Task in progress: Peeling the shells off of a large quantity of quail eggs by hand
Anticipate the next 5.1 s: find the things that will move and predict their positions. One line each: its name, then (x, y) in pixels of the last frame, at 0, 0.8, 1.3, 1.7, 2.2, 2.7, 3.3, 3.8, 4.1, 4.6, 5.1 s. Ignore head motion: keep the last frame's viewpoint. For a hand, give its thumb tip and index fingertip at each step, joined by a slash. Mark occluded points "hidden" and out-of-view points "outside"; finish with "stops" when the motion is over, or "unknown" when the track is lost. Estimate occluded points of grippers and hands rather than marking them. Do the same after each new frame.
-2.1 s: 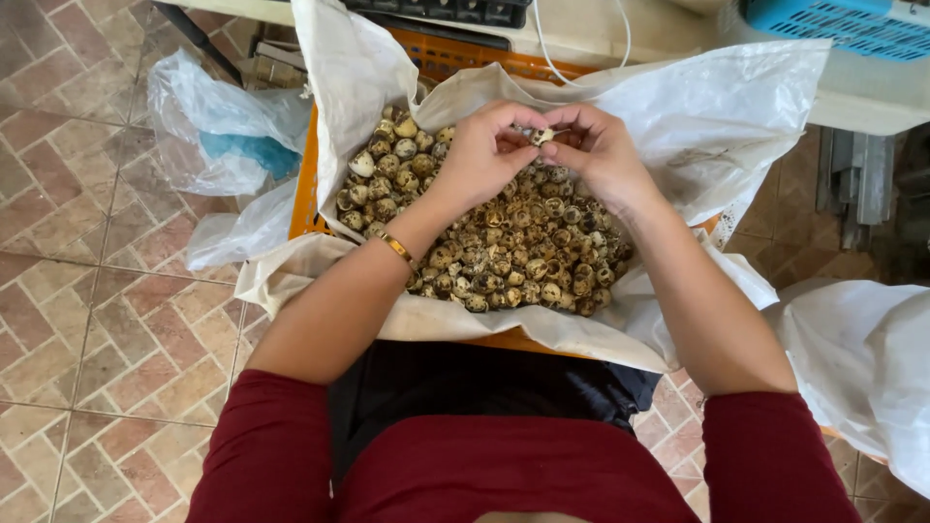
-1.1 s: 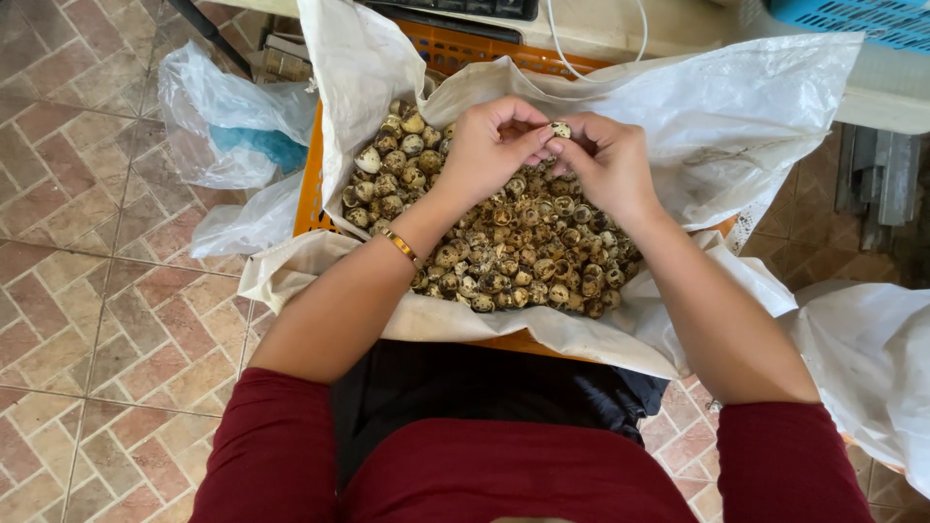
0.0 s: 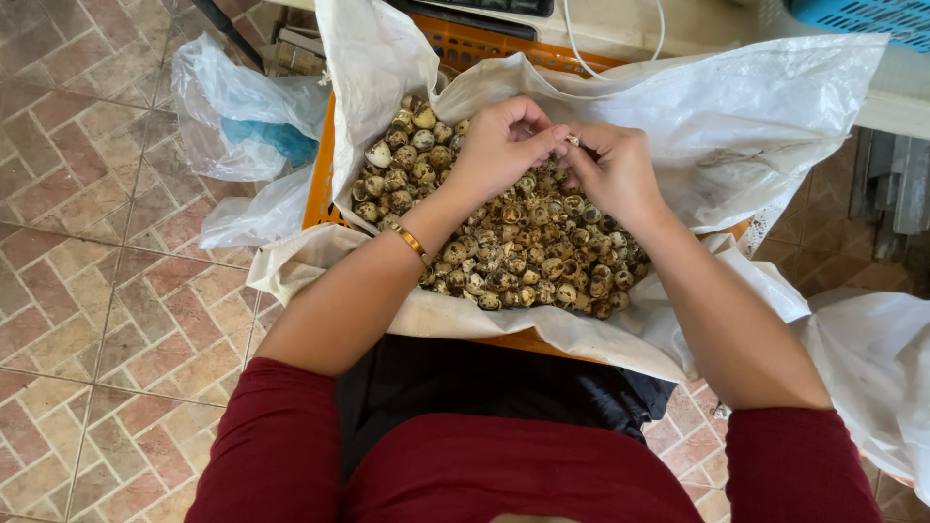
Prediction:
left hand: (565, 135)/(554, 140) (561, 132)/(549, 137) (548, 151)/(559, 129) (555, 146)/(572, 135) (547, 140)/(548, 152) (555, 141)/(549, 146) (560, 152)/(551, 150) (561, 140)/(562, 138) (567, 143)/(551, 156) (557, 137)/(561, 144) (564, 144)/(558, 170)
right hand: (555, 140)/(545, 142) (547, 148)/(544, 152) (558, 151)/(562, 157) (556, 144)/(570, 162) (543, 159)/(563, 158) (555, 151)/(549, 115) (559, 144)/(550, 136) (561, 140)/(554, 112) (552, 150)/(550, 119) (572, 138)/(563, 100) (565, 133)/(562, 138)

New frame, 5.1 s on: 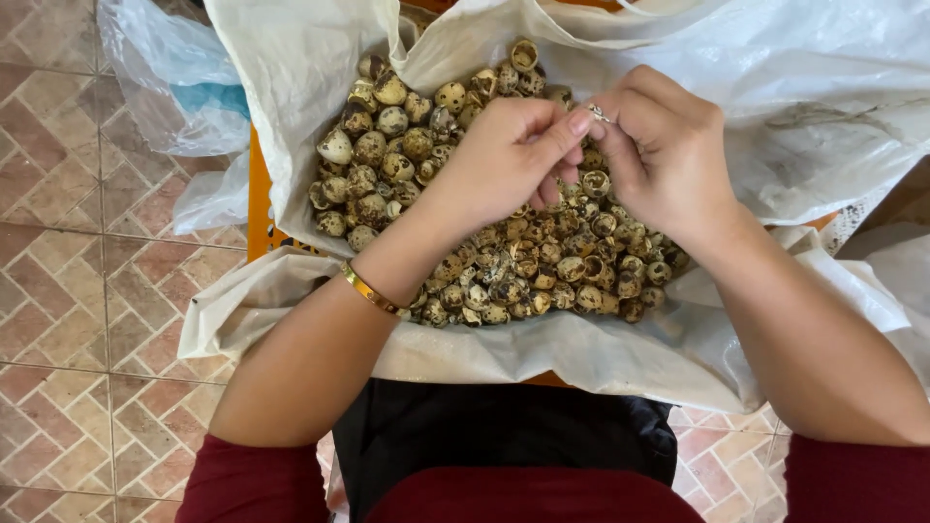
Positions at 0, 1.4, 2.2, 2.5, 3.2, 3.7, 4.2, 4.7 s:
speckled quail egg: (597, 115) (617, 143) (592, 109) (584, 113) (580, 129) (571, 114) (568, 116) (602, 125)
left hand: (586, 126)/(579, 162) (610, 137)/(597, 160) (576, 115)/(590, 114) (587, 114)/(582, 134) (576, 130)/(554, 146) (567, 96)/(564, 133) (563, 108)/(579, 105) (612, 145)/(624, 103)
right hand: (588, 111)/(583, 115) (591, 162)/(596, 135) (581, 114)/(570, 84) (572, 105)/(580, 131) (559, 146)/(543, 111) (567, 119)/(571, 120) (569, 113)/(590, 144) (604, 113)/(593, 154)

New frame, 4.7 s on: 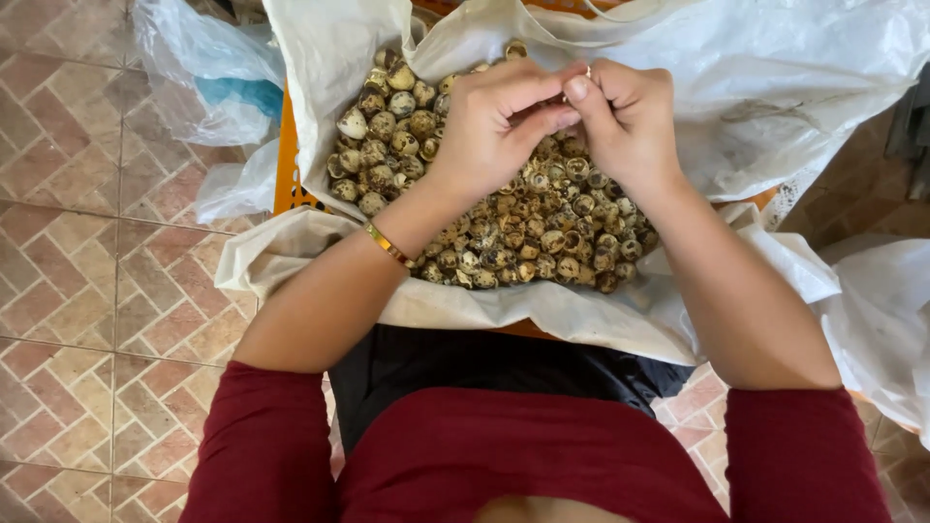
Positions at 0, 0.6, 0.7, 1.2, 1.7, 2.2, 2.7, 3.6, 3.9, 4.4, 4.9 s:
speckled quail egg: (570, 93) (555, 113) (553, 114) (552, 116) (551, 119) (566, 114) (580, 109) (540, 86) (558, 84) stops
left hand: (577, 108)/(586, 72) (555, 89)/(532, 118) (551, 91)/(527, 123) (559, 95)/(555, 135) (545, 86)/(549, 157) (514, 47)/(520, 127) (522, 46)/(520, 125) (540, 65)/(533, 96) (526, 89)/(533, 77) (564, 91)/(562, 82) (557, 95)/(548, 107)
right hand: (571, 82)/(566, 122) (580, 80)/(568, 136) (575, 82)/(566, 130) (544, 121)/(545, 80) (556, 92)/(556, 101) (569, 93)/(605, 137) (544, 102)/(563, 107) (537, 99)/(535, 92) (550, 90)/(543, 80) (547, 80)/(557, 112) (569, 77)/(588, 124)

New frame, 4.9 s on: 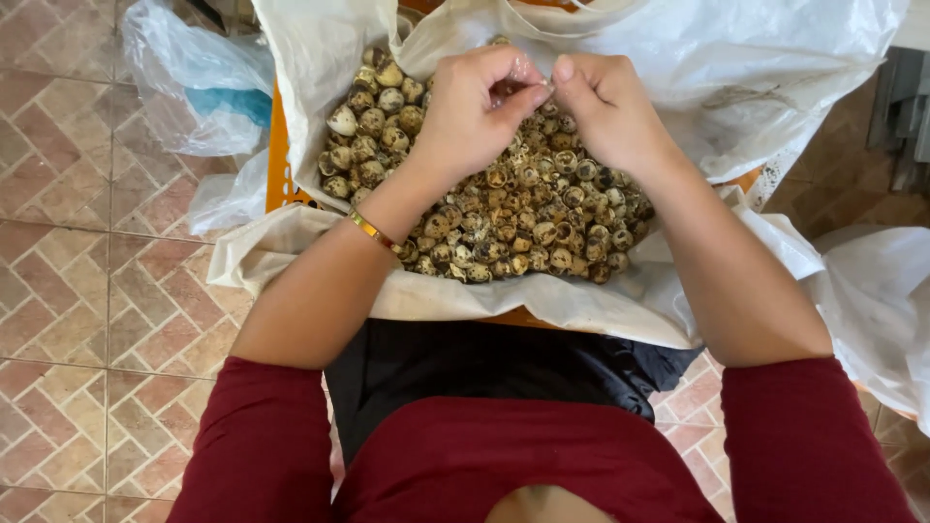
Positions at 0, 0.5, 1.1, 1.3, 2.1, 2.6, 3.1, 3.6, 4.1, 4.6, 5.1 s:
speckled quail egg: hidden hidden hidden hidden hidden hidden hidden (516, 95) (541, 97) (538, 97) (531, 95)
left hand: (547, 90)/(538, 101) (535, 69)/(521, 100) (533, 83)/(541, 90) (527, 74)/(527, 87) (513, 67)/(500, 91) (460, 113)/(457, 131) (453, 126)/(456, 138) (515, 87)/(498, 120) (541, 99)/(514, 108) (543, 90)/(510, 105) (537, 77)/(520, 107)
right hand: (557, 70)/(578, 117) (554, 78)/(531, 76) (538, 68)/(551, 90) (528, 80)/(555, 108) (525, 91)/(536, 107) (551, 84)/(525, 60) (563, 78)/(532, 32) (508, 124)/(498, 62) (525, 101)/(532, 103) (525, 97)/(526, 105) (511, 109)/(515, 104)

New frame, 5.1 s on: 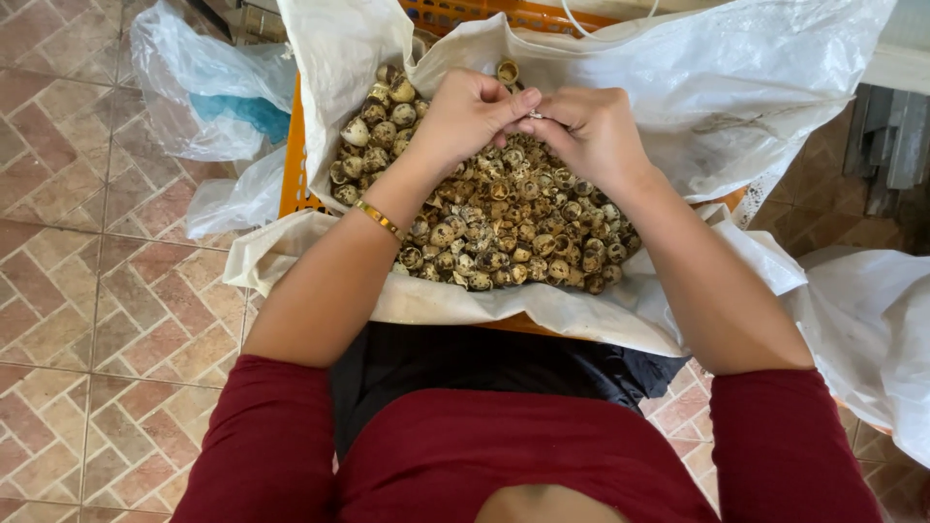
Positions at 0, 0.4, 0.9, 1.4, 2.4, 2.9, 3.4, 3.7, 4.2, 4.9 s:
speckled quail egg: (535, 115) (541, 102) (548, 109) (555, 103) (548, 111) (559, 118) (537, 125) (533, 137) (545, 134) hidden
left hand: (541, 99)/(525, 125) (541, 94)/(543, 114) (549, 97)/(538, 116) (555, 91)/(536, 128) (547, 105)/(540, 119) (551, 103)/(524, 131) (541, 116)/(536, 139) (534, 150)/(527, 163) (542, 139)/(531, 152) (545, 144)/(527, 150)
right hand: (516, 127)/(519, 122) (532, 108)/(524, 80) (536, 117)/(518, 88) (551, 105)/(532, 107) (548, 116)/(518, 87) (531, 123)/(539, 126) (525, 136)/(558, 136) (523, 149)/(557, 144) (518, 152)/(548, 151) (533, 144)/(543, 147)

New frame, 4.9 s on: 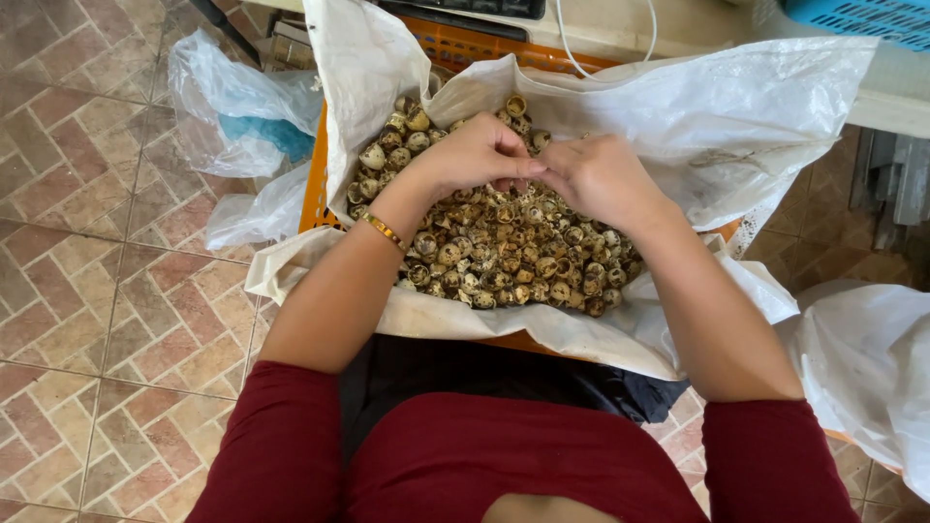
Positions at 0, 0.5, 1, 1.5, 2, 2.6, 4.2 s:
speckled quail egg: hidden hidden hidden (551, 160) (552, 154) (551, 139) hidden
left hand: (547, 174)/(531, 179) (536, 170)/(530, 182) (541, 161)/(551, 160) (547, 162)/(554, 163) (548, 159)/(533, 155) (550, 143)/(534, 162) (528, 97)/(518, 158)
right hand: (537, 173)/(547, 176) (546, 165)/(553, 177) (542, 162)/(574, 175) (536, 169)/(576, 172) (523, 170)/(536, 142) (525, 157)/(542, 129) (531, 163)/(568, 189)

